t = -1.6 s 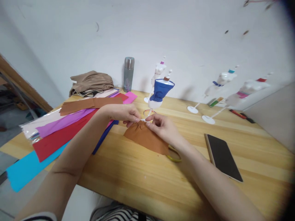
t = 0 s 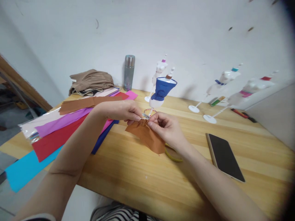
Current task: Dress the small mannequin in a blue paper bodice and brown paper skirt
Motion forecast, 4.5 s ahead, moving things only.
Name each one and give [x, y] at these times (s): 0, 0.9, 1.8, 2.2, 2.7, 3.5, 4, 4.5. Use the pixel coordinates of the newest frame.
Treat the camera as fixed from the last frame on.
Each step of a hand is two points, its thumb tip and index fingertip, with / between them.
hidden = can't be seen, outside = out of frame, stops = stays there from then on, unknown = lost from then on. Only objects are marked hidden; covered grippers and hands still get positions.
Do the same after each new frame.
brown pleated paper skirt piece: [147, 134] [146, 137] [169, 127] [187, 129] [177, 134] [161, 139] [159, 143] [156, 141]
thin white tape roll: [144, 117] [144, 118] [153, 107] [165, 107] [158, 113] hidden hidden [132, 110]
left hand: [141, 122]/[133, 127] [141, 124]/[131, 128] [153, 124]/[136, 130] [183, 136]/[172, 141] [145, 144]/[135, 146] [155, 127]/[142, 126] [144, 123]/[140, 125] [142, 123]/[141, 129]

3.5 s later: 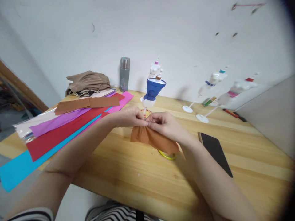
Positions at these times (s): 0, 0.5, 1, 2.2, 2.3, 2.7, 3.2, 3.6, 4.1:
brown pleated paper skirt piece: [152, 137] [150, 141] [148, 140] [148, 132] stops
thin white tape roll: hidden hidden [125, 109] [138, 113] [138, 113] [138, 114] stops
left hand: [147, 125]/[134, 124] [137, 122]/[133, 124] [135, 122]/[133, 128] [139, 121]/[126, 120] [138, 121]/[126, 120] [139, 121]/[126, 120] [139, 120]/[125, 118] [139, 121]/[126, 118] [140, 123]/[126, 124]
right hand: [147, 125]/[146, 127] [145, 130]/[135, 124] [142, 128]/[136, 110] [145, 115]/[149, 126] [151, 108]/[149, 122] [142, 123]/[144, 124] [142, 120]/[146, 124] [142, 120]/[149, 123] [141, 120]/[151, 123]

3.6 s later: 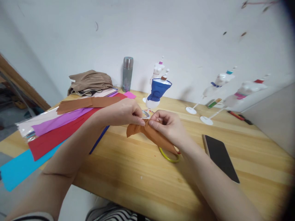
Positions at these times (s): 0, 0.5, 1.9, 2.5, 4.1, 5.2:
brown pleated paper skirt piece: [153, 134] [154, 135] [153, 135] [153, 134] [152, 136] [149, 138]
left hand: [143, 123]/[129, 119] [144, 124]/[130, 125] [143, 123]/[131, 124] [144, 124]/[134, 125] [144, 125]/[133, 128] [145, 123]/[129, 123]
right hand: [146, 122]/[153, 125] [145, 122]/[155, 125] [148, 122]/[152, 125] [149, 121]/[152, 123] [149, 123]/[146, 123] [163, 113]/[142, 110]

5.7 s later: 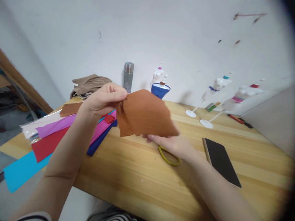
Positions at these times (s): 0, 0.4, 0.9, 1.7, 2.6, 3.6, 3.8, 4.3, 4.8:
brown pleated paper skirt piece: [145, 114] [158, 112] [151, 117] [145, 145] [149, 141] [149, 139] [152, 137] [151, 135] [150, 135]
left hand: [133, 94]/[122, 106] [151, 96]/[141, 113] [147, 96]/[131, 111] [145, 130]/[131, 137] [148, 129]/[136, 130] [146, 127]/[137, 126] [144, 123]/[136, 125] stops
right hand: [144, 134]/[150, 134] [153, 133]/[152, 136] [142, 139]/[151, 155] [173, 107]/[157, 117] [156, 133]/[162, 140] [154, 127]/[158, 133] [154, 126]/[160, 132] stops

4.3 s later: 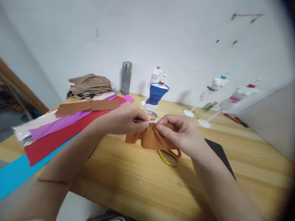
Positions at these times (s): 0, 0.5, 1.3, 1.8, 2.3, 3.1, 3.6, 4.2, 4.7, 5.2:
brown pleated paper skirt piece: [150, 137] [149, 137] [148, 134] [150, 135] [150, 137] [148, 132] [145, 133] [147, 131] [147, 136] [145, 138]
right hand: [154, 125]/[159, 132] [152, 125]/[159, 132] [157, 126]/[167, 133] [157, 125]/[162, 131] [155, 126]/[160, 131] [153, 128]/[162, 129] [151, 131]/[161, 130] [154, 143]/[145, 127] [156, 125]/[160, 128] [152, 129]/[157, 133]

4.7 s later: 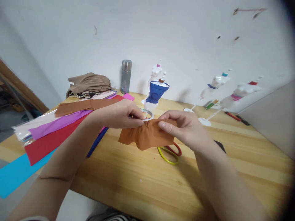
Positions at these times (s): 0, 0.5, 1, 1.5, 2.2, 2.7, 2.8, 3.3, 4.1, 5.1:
brown pleated paper skirt piece: [147, 134] [145, 136] [145, 137] [145, 136] [146, 135] [147, 136] [146, 136] [146, 135] [146, 141] [145, 123]
thin white tape roll: [145, 115] [145, 116] [145, 116] [145, 115] [143, 114] [144, 115] [144, 115] [144, 117] [143, 124] hidden
left hand: [139, 122]/[129, 123] [140, 123]/[131, 125] [141, 123]/[131, 124] [139, 122]/[130, 123] [137, 122]/[131, 124] [137, 123]/[130, 123] [137, 123]/[130, 123] [138, 124]/[132, 124] [152, 128]/[132, 127] [141, 108]/[122, 114]
right hand: [156, 123]/[160, 127] [152, 127]/[157, 131] [150, 126]/[155, 132] [150, 125]/[155, 131] [151, 125]/[153, 130] [150, 124]/[154, 128] [149, 124]/[154, 129] [149, 124]/[157, 130] [149, 129]/[147, 131] [181, 121]/[157, 114]

